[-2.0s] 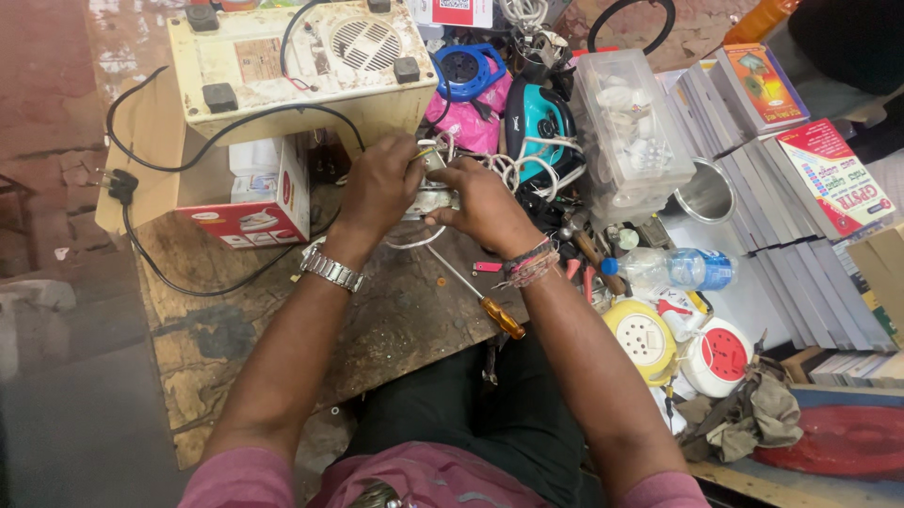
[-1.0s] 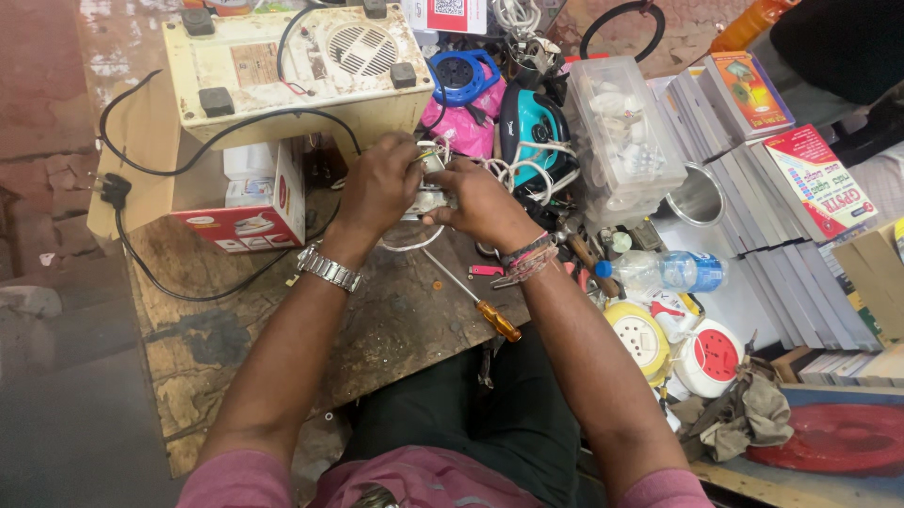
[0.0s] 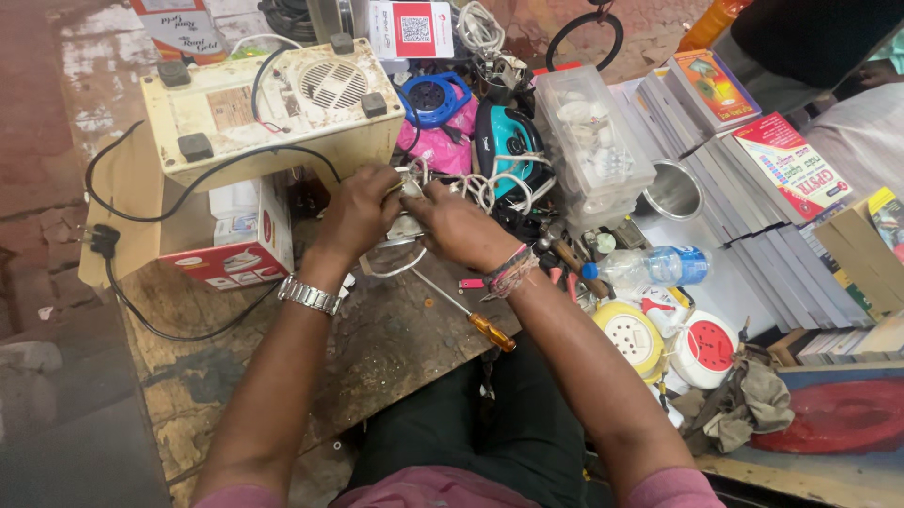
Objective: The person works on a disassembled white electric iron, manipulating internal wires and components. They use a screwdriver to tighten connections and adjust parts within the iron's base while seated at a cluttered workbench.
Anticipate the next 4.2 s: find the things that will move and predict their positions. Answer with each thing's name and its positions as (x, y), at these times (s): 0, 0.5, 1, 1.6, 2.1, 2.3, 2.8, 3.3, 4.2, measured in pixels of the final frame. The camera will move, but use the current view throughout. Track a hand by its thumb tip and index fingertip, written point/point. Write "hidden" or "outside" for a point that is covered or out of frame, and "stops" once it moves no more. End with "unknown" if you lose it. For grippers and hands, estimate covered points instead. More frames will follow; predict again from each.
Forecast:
orange-handled screwdriver: (476, 320) (476, 320) (476, 320) (476, 320) (476, 323) (480, 324) (562, 222) (449, 177) (428, 173)
right hand: (428, 233)/(404, 199) (420, 248)/(405, 207) (418, 252)/(399, 204) (432, 251)/(407, 198) (490, 347)/(493, 320) (493, 346)/(498, 325) (543, 230)/(562, 203) (433, 180)/(454, 118) (416, 177)/(427, 124)

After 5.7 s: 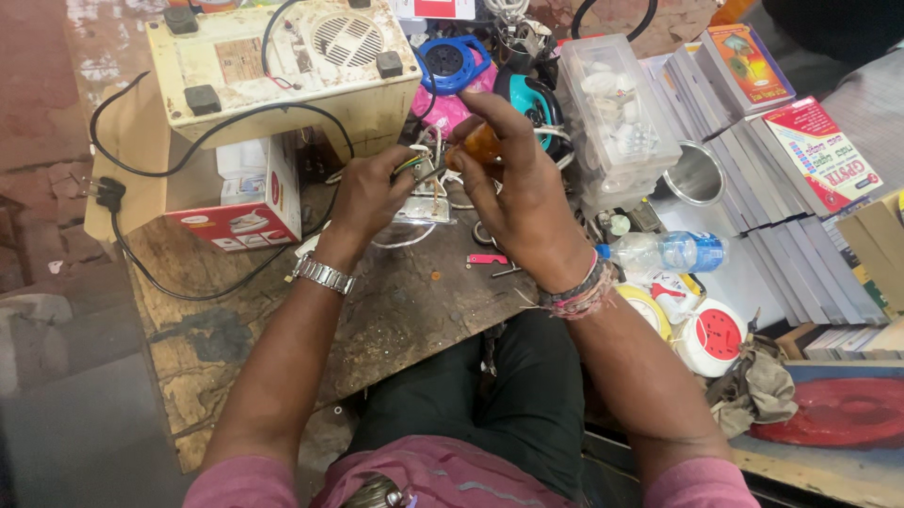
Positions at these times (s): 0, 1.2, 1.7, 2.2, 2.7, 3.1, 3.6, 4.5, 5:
orange-handled screwdriver: (470, 148) (509, 155) (507, 270) (479, 320) (473, 303) (546, 291) (441, 324) (418, 305) (418, 305)
disassembled white electric iron: (424, 199) (423, 193) (413, 182) (414, 182) (411, 177) (419, 180) (418, 178) (422, 168) (421, 165)
left hand: (414, 169)/(416, 152) (412, 163)/(414, 145) (396, 151)/(398, 137) (399, 152)/(400, 140) (393, 146)/(394, 136) (406, 148)/(407, 139) (403, 153)/(400, 130) (407, 143)/(407, 133) (407, 140)/(408, 130)
right hand: (457, 159)/(477, 98) (513, 154)/(557, 98) (524, 280)/(550, 268) (488, 345)/(504, 338) (486, 330)/(498, 318) (563, 311)/(585, 293) (459, 344)/(473, 331) (385, 261)/(377, 243) (365, 246)/(364, 242)

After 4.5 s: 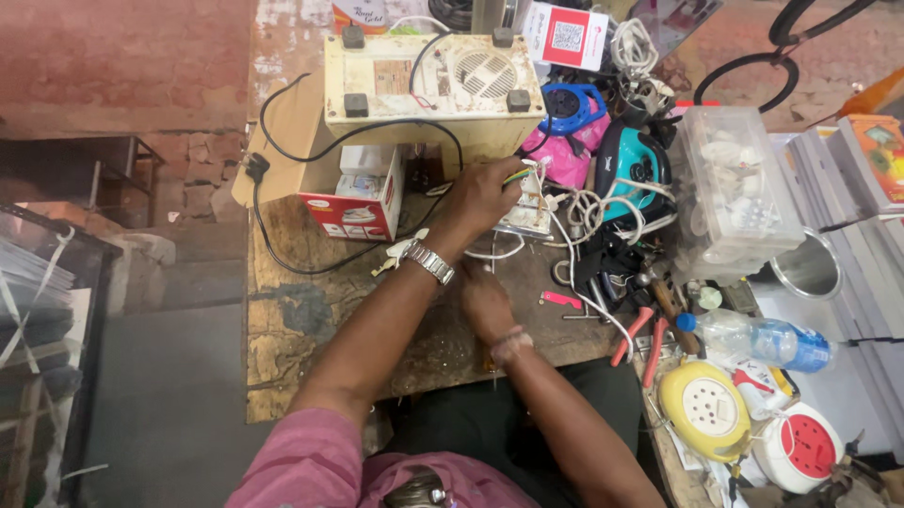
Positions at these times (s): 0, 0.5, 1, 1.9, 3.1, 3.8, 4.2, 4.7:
left hand: (519, 183)/(520, 173) (519, 180)/(522, 170) (519, 182)/(522, 173) (530, 178)/(527, 164) (523, 163)/(522, 150) (524, 165)/(524, 152) stops
right hand: (463, 287)/(459, 267) (448, 268)/(447, 263) (482, 294)/(474, 282) (558, 200)/(559, 191) (535, 182)/(537, 174) (535, 174)/(541, 157) (536, 175)/(539, 157) (539, 172)/(550, 161)

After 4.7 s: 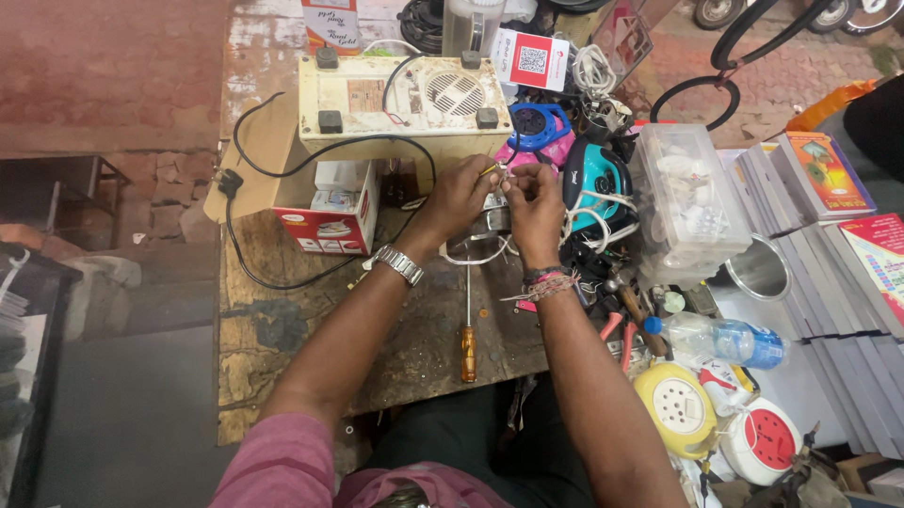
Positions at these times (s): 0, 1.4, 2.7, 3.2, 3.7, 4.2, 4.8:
disassembled white electric iron: (493, 207) (487, 204) (481, 193) (480, 199) (486, 204) (491, 213) (492, 218)
left hand: (495, 175)/(494, 170) (489, 172)/(487, 161) (481, 165)/(475, 157) (475, 171)/(476, 172) (480, 176)/(476, 174) (483, 184)/(499, 173) (484, 191)/(500, 180)
right hand: (507, 183)/(516, 173) (498, 178)/(500, 171) (491, 179)/(495, 175) (494, 188)/(496, 182) (513, 193)/(509, 183) (512, 203)/(504, 190) (502, 223)/(508, 194)

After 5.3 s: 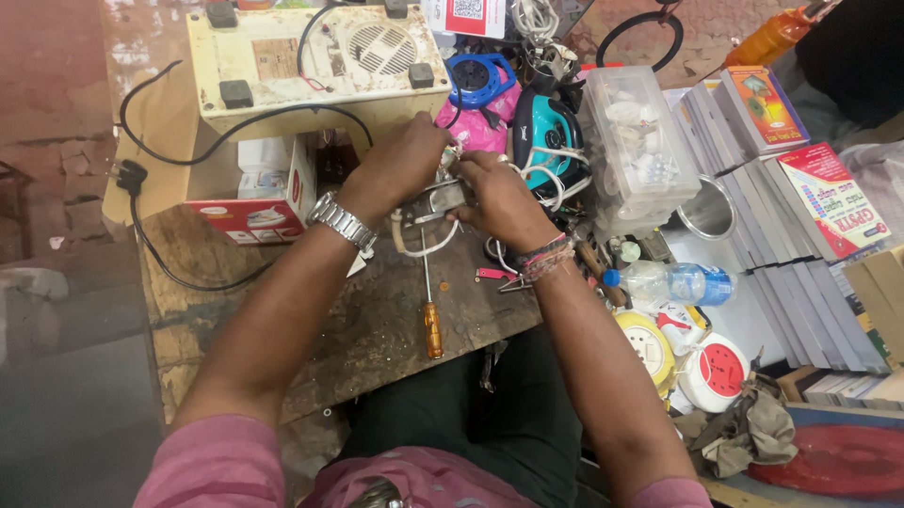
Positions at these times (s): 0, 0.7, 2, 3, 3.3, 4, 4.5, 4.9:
left hand: (437, 154)/(447, 143) (436, 157)/(436, 151) (438, 156)/(435, 141) (448, 167)/(459, 135) (445, 165)/(457, 135) (453, 216)/(452, 136) (420, 210)/(410, 190) (418, 191)/(416, 178)
right hand: (453, 219)/(450, 165) (446, 213)/(441, 165) (448, 213)/(442, 168) (455, 224)/(450, 178) (457, 225)/(449, 178) (468, 226)/(453, 179) (471, 224)/(452, 179) (466, 219)/(448, 175)

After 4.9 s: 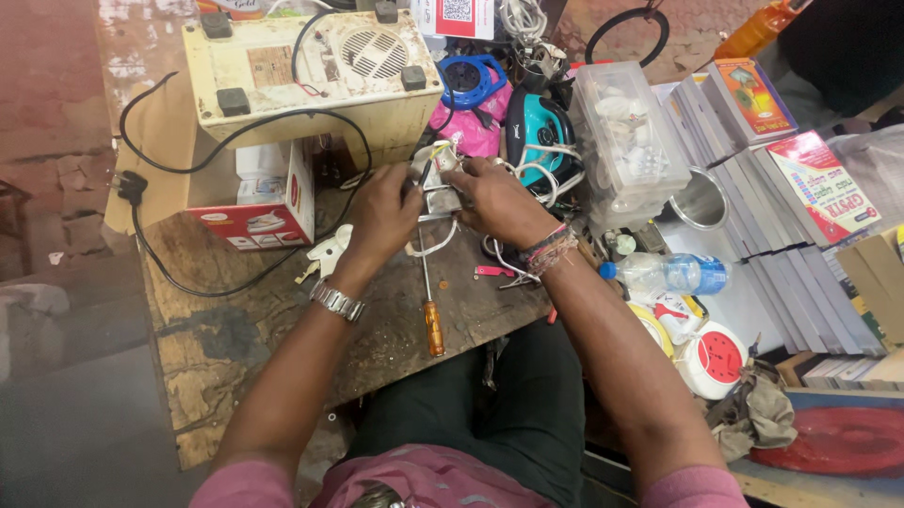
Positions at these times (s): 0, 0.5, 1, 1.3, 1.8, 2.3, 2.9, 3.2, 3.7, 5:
orange-handled screwdriver: (429, 306) (429, 306) (429, 306) (429, 306) (429, 306) (429, 306) (434, 300) (433, 300) (572, 211) (495, 161)
disassembled white electric iron: (438, 189) (437, 187) (431, 197) (432, 193) (435, 193) (439, 197) (456, 193) (455, 189) (449, 186) (443, 183)
left hand: (418, 189)/(415, 176) (452, 218)/(442, 145) (445, 225)/(433, 159) (447, 220)/(428, 164) (445, 220)/(437, 171) (446, 225)/(440, 185) (457, 225)/(453, 179) (454, 220)/(446, 174) (448, 218)/(442, 174) (444, 215)/(437, 170)
right hand: (466, 215)/(446, 172) (458, 210)/(443, 166) (457, 209)/(436, 177) (458, 206)/(437, 176) (457, 206)/(438, 179) (464, 211)/(446, 182) (447, 356)/(435, 344) (449, 343)/(432, 329) (599, 213)/(669, 172) (497, 163)/(525, 115)

